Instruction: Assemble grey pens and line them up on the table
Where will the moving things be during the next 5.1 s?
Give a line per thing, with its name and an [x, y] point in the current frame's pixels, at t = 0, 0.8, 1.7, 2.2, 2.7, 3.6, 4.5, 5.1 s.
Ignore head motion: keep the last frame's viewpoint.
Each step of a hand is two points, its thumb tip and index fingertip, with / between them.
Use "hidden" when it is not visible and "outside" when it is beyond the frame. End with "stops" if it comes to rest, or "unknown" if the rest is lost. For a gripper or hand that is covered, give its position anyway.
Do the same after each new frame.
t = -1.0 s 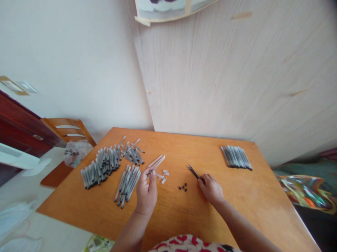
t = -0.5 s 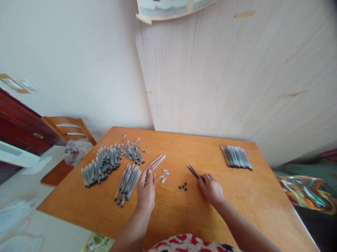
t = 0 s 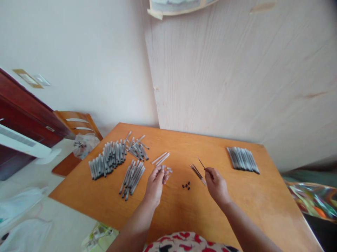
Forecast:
translucent grey pen barrel: [159, 173] [168, 175] [173, 177] [173, 178] [166, 176] [165, 175] [169, 173] [169, 174]
thin black ink refill: [203, 166] [187, 167] [183, 172] [180, 174] hidden hidden hidden hidden
left hand: [165, 170]/[166, 169] [174, 176]/[177, 173] [180, 178]/[183, 175] [179, 176]/[178, 177] [173, 173]/[172, 173] [171, 172]/[170, 172] [175, 170]/[175, 170] [176, 173]/[176, 171]
right hand: [206, 173]/[205, 172] [200, 163]/[196, 162] [191, 168]/[191, 166] [185, 179]/[179, 170] [187, 184]/[185, 184] [182, 181]/[180, 182] [181, 164]/[182, 164] [180, 168]/[180, 168]

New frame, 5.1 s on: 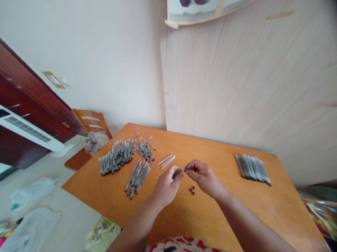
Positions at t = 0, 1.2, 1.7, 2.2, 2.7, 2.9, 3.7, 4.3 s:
left hand: [183, 175]/[183, 173] [183, 176]/[184, 176] [183, 176]/[184, 176] [181, 175]/[183, 174] [184, 177]/[184, 178] [184, 178]/[185, 179] [185, 179]/[186, 181] [183, 175]/[183, 174]
right hand: [187, 171]/[187, 171] [186, 170]/[190, 177] [187, 167]/[191, 179] [188, 171]/[185, 174] [187, 171]/[191, 180] [187, 171]/[191, 182] [187, 172]/[192, 182] [191, 171]/[187, 171]

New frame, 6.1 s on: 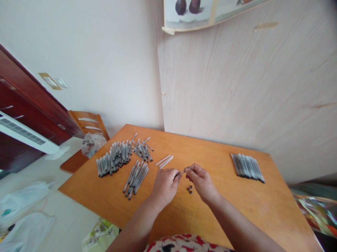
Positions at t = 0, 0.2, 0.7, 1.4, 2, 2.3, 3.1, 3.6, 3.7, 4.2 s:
translucent grey pen barrel: [176, 174] [176, 174] [174, 173] [185, 171] [185, 171] [185, 171] [186, 164] [186, 167] [186, 167] [176, 168]
small translucent pen cap: hidden hidden hidden hidden hidden hidden [170, 166] [171, 168] [171, 167] [164, 157]
left hand: [180, 176]/[180, 180] [180, 175]/[180, 179] [178, 174]/[178, 171] [159, 177]/[159, 174] [171, 183]/[170, 180] [170, 183]/[171, 183] [168, 168]/[171, 166] [170, 168]/[172, 167] [169, 166]/[172, 165] [164, 156]/[165, 155]
right hand: [186, 169]/[188, 175] [186, 169]/[188, 175] [185, 169]/[186, 172] [197, 169]/[198, 172] [198, 169]/[199, 172] [199, 169]/[200, 173] [203, 164]/[204, 167] [200, 165]/[201, 168] [199, 167]/[200, 169] [186, 177]/[183, 179]

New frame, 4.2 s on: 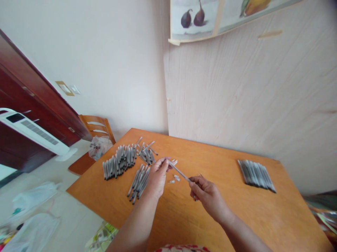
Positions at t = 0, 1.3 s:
small translucent pen cap: [168, 162] [176, 163]
left hand: [169, 161]/[169, 160] [177, 161]/[175, 158]
right hand: [191, 183]/[188, 185] [197, 185]/[196, 186]

